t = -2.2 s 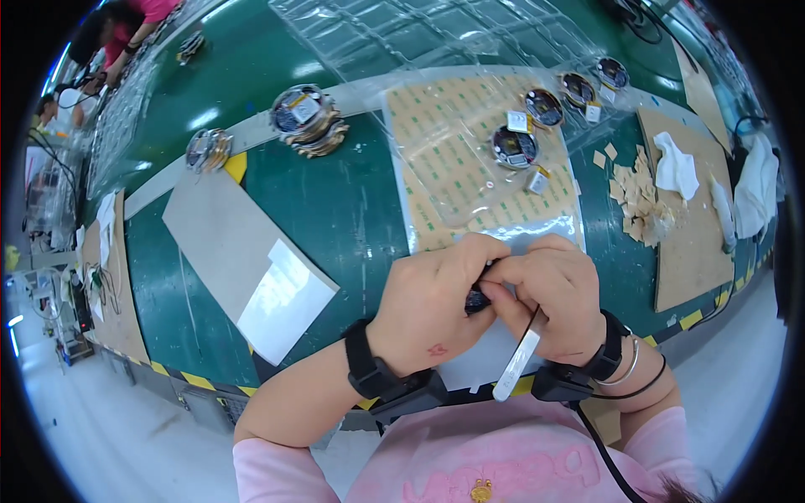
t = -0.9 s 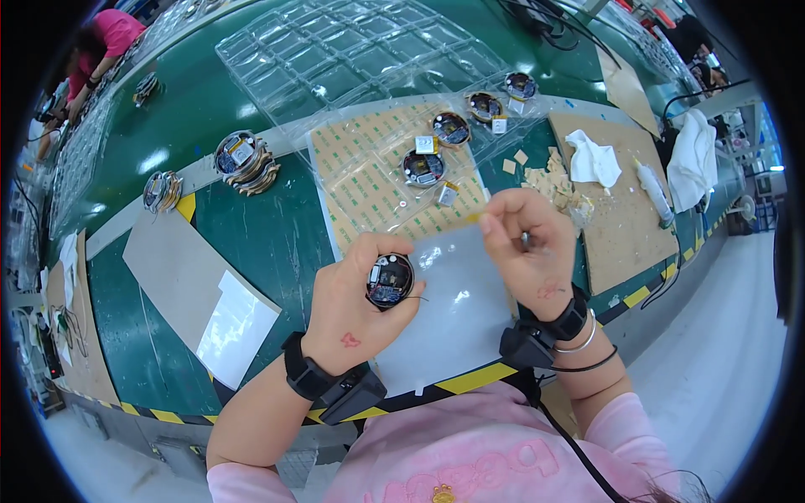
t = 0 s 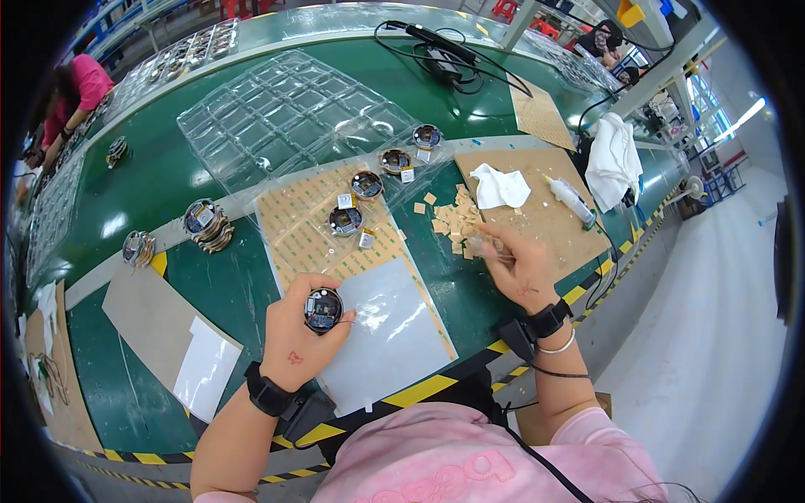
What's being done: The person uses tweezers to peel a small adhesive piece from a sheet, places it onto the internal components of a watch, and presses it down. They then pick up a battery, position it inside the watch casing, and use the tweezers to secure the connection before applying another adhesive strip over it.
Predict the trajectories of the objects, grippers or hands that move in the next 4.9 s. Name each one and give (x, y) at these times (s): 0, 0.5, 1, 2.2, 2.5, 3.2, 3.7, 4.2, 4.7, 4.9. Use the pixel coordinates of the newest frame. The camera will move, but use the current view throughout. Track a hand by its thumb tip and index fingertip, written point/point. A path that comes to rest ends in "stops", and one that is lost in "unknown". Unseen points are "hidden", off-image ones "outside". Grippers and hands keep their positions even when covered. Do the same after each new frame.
silver watch casing with battery: (322, 309) (323, 301) (309, 283) (191, 295) (116, 262) (132, 249) (134, 246) (162, 276) (234, 302) (245, 306)
metal tweezers: (499, 248) (530, 235) (400, 252) (388, 265) (384, 265) (385, 267) (383, 268) (385, 265) (392, 264) (389, 277)
left hand: (350, 318)/(332, 289) (352, 309)/(320, 267) (327, 303)/(301, 252) (214, 311)/(181, 273) (129, 264)/(112, 249) (140, 255)/(122, 239) (143, 254)/(123, 243) (182, 291)/(153, 258) (249, 328)/(224, 284) (256, 325)/(237, 285)
right hand: (490, 242)/(487, 230) (491, 219)/(489, 217) (373, 242)/(360, 282) (371, 247)/(357, 281) (369, 247)/(356, 281) (364, 248)/(358, 288) (362, 250)/(358, 289) (365, 249)/(359, 286) (378, 243)/(362, 282) (366, 270)/(357, 295)

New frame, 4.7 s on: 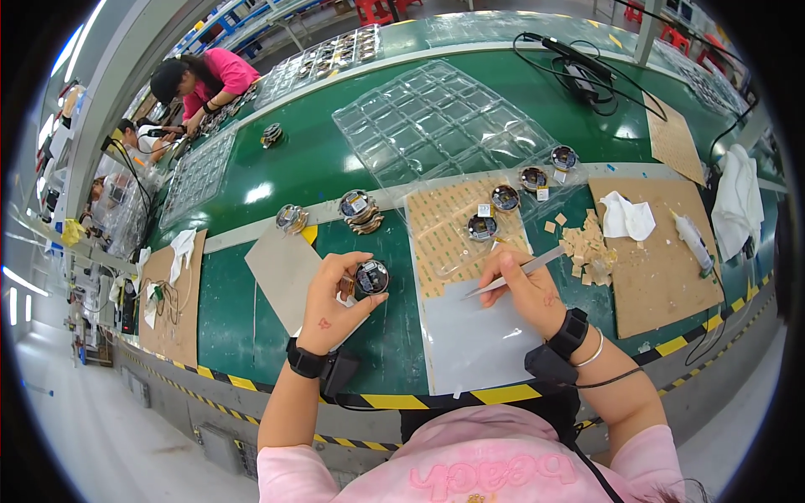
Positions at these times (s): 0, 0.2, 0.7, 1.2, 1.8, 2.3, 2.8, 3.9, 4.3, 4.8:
silver watch casing with battery: (482, 228) (482, 228) (482, 228) (476, 229) (434, 256) (449, 292) (448, 297) stops
metal tweezers: (513, 273) (508, 283) (477, 326) (468, 327) (529, 270) (512, 291) (507, 297) (509, 284) (506, 297) (510, 281)
left hand: (379, 300)/(366, 260) (385, 300)/(377, 263) (451, 245)/(454, 217) (463, 222)/(458, 210) (437, 258)/(427, 231) (458, 315)/(448, 269) (460, 317)/(450, 275) (460, 319)/(452, 273) (458, 317)/(452, 274) (463, 323)/(457, 279)
right hand: (504, 252)/(485, 283) (489, 273)/(478, 293) (453, 327)/(460, 322) (455, 324)/(461, 320) (498, 267)/(495, 253) (490, 301)/(482, 280) (483, 305)/(477, 286) (487, 297)/(484, 291) (482, 303)/(479, 287) (488, 293)/(485, 288)

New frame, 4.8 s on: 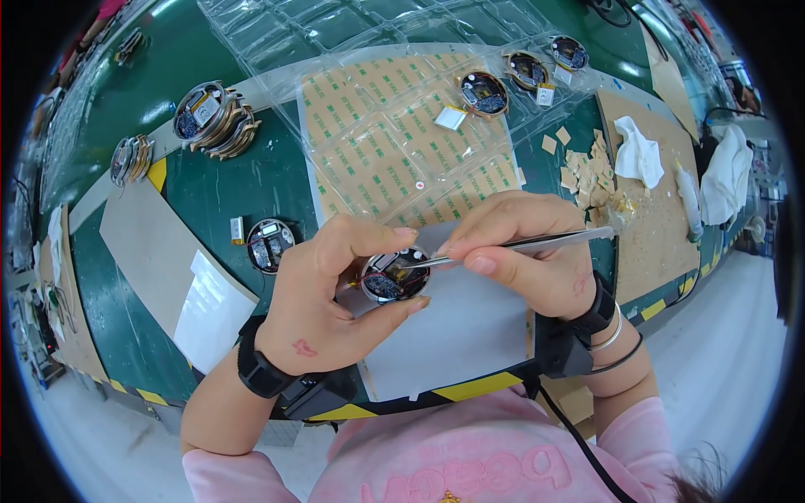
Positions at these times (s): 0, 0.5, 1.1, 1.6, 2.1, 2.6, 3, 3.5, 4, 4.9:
silver watch casing with battery: (395, 273) (402, 283) (396, 268) (385, 257) (397, 270) (399, 272) (391, 263) (391, 270) (388, 265) (253, 241)
metal tweezers: (508, 248) (509, 245) (510, 258) (510, 281) (504, 331) (459, 340) (551, 267) (676, 236) (646, 206) (680, 241)
small yellow film piece: (400, 270) (408, 279) (402, 266) (394, 256) (404, 267) (447, 258) (487, 250) (627, 213) (611, 202) hidden
left hand: (416, 304)/(406, 236) (419, 315)/(415, 248) (413, 299)/(406, 233) (407, 287)/(395, 223) (415, 295)/(404, 227) (409, 297)/(405, 234) (411, 297)/(400, 224) (414, 303)/(399, 223) (411, 298)/(389, 213) (266, 256)/(244, 200)
right hand: (467, 266)/(458, 254) (473, 264)/(467, 265) (474, 274)/(466, 264) (471, 299)/(464, 284) (449, 273)/(435, 252) (427, 278)/(426, 274) (493, 255)/(498, 247) (632, 211)/(637, 213) (619, 198)/(628, 197) (651, 218)/(635, 216)

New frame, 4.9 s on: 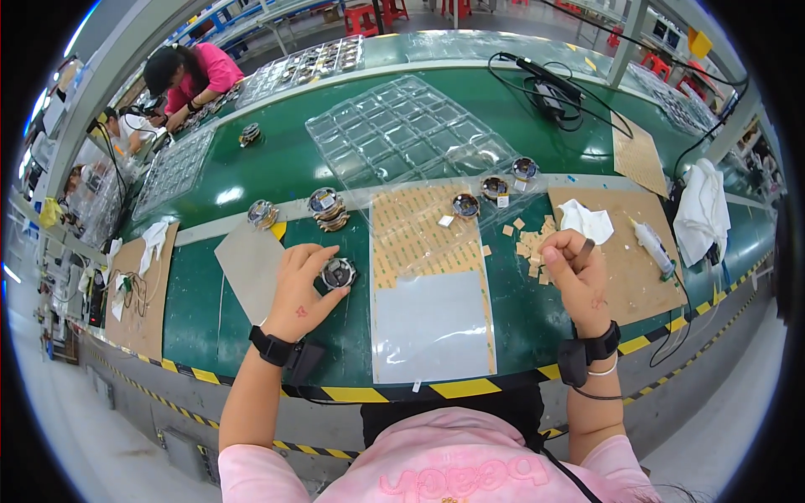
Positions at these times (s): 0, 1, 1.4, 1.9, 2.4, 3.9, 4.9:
gold watch casing with battery: (465, 205) (468, 218) (471, 224) (470, 221) (453, 200) (421, 292) (422, 295)
metal tweezers: (582, 255) (545, 272) (537, 263) (535, 260) (533, 252) (485, 284) (483, 281)
left hand: (340, 286)/(337, 251) (459, 208)/(454, 202) (462, 213)/(458, 203) (475, 230)/(473, 215) (447, 187)/(453, 193) (436, 315)/(428, 272) (434, 317)/(431, 275)
right hand: (548, 246)/(544, 251) (545, 246)/(511, 261) (561, 229)/(513, 255) (556, 226)/(513, 255) (524, 241)/(515, 248) (459, 295)/(456, 285) (460, 293)/(459, 288)

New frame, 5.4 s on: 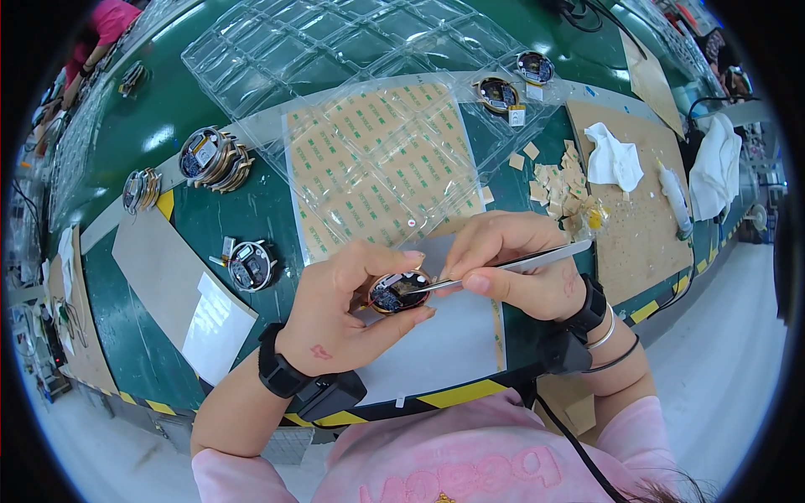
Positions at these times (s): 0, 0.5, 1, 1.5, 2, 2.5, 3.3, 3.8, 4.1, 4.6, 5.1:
gold watch casing with battery: (399, 290) (387, 275) (396, 284) (397, 291) (387, 273) (375, 266) (325, 216) (308, 214) (312, 209) (360, 235) (378, 253)
metal tweezers: (501, 268) (470, 309) (442, 343) (459, 341) (523, 310) (614, 224) (554, 272) (434, 253) (430, 253) (506, 222) (503, 230)
small yellow film piece: (405, 288) (393, 268) (417, 273) (443, 279) (473, 286) (583, 214) (590, 218) (596, 222) stops
tan adhesive square: hidden hidden hidden hidden hidden hidden hidden (342, 265) (343, 265) (395, 254) (386, 262)
clear plastic tray: (371, 83) (371, 83) (371, 83) (371, 83) (371, 83) (371, 83) (374, 47) (363, 48) stops
left hand: (412, 316)/(407, 260) (406, 290)/(388, 237) (413, 302)/(406, 253) (418, 304)/(409, 259) (417, 301)/(401, 251) (405, 289)/(380, 232) (340, 227)/(329, 180) (334, 222)/(314, 177) (335, 222)/(318, 173) (386, 253)/(365, 187) (400, 274)/(402, 219)
right hand: (470, 283)/(465, 281) (446, 293)/(438, 273) (429, 287)/(419, 279) (425, 295)/(424, 292) (468, 298)/(473, 295) (598, 219)/(602, 221) (606, 229)/(533, 261) (384, 266)/(392, 251) (383, 264)/(391, 250) (472, 219)/(467, 225) (448, 239)/(450, 235)

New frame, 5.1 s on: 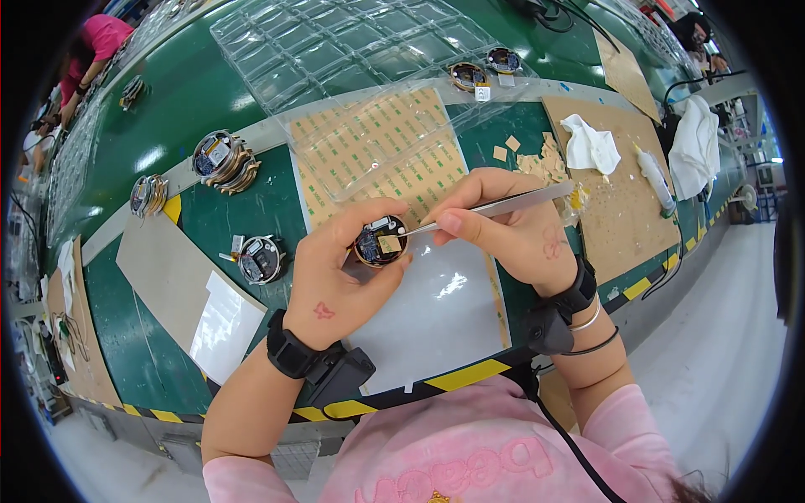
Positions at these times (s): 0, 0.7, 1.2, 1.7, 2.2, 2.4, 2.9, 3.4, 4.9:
gold watch casing with battery: (380, 240) (371, 236) (372, 235) (369, 234) (369, 235) (374, 232) (368, 230) (365, 226) (392, 227)
metal tweezers: (491, 209) (468, 265) (471, 262) (468, 253) (472, 233) (483, 233) (571, 220) (610, 232) (453, 260)
tan adhesive square: (389, 244) (376, 234) (377, 232) (376, 231) (373, 235) (378, 241) (537, 190) hidden hidden
left hand: (401, 260)/(399, 208) (394, 250)/(384, 204) (394, 247)/(383, 203) (395, 248)/(382, 202) (393, 249)/(381, 204) (397, 249)/(383, 202) (397, 247)/(382, 199) (399, 249)/(377, 193) (396, 250)/(401, 189)
right hand: (442, 219)/(444, 218) (426, 256)/(427, 242) (428, 254)/(431, 241) (425, 251)/(428, 235) (426, 243)/(426, 232) (436, 238)/(432, 228) (547, 203)/(554, 191) (571, 200)/(571, 188) (420, 240)/(422, 222)

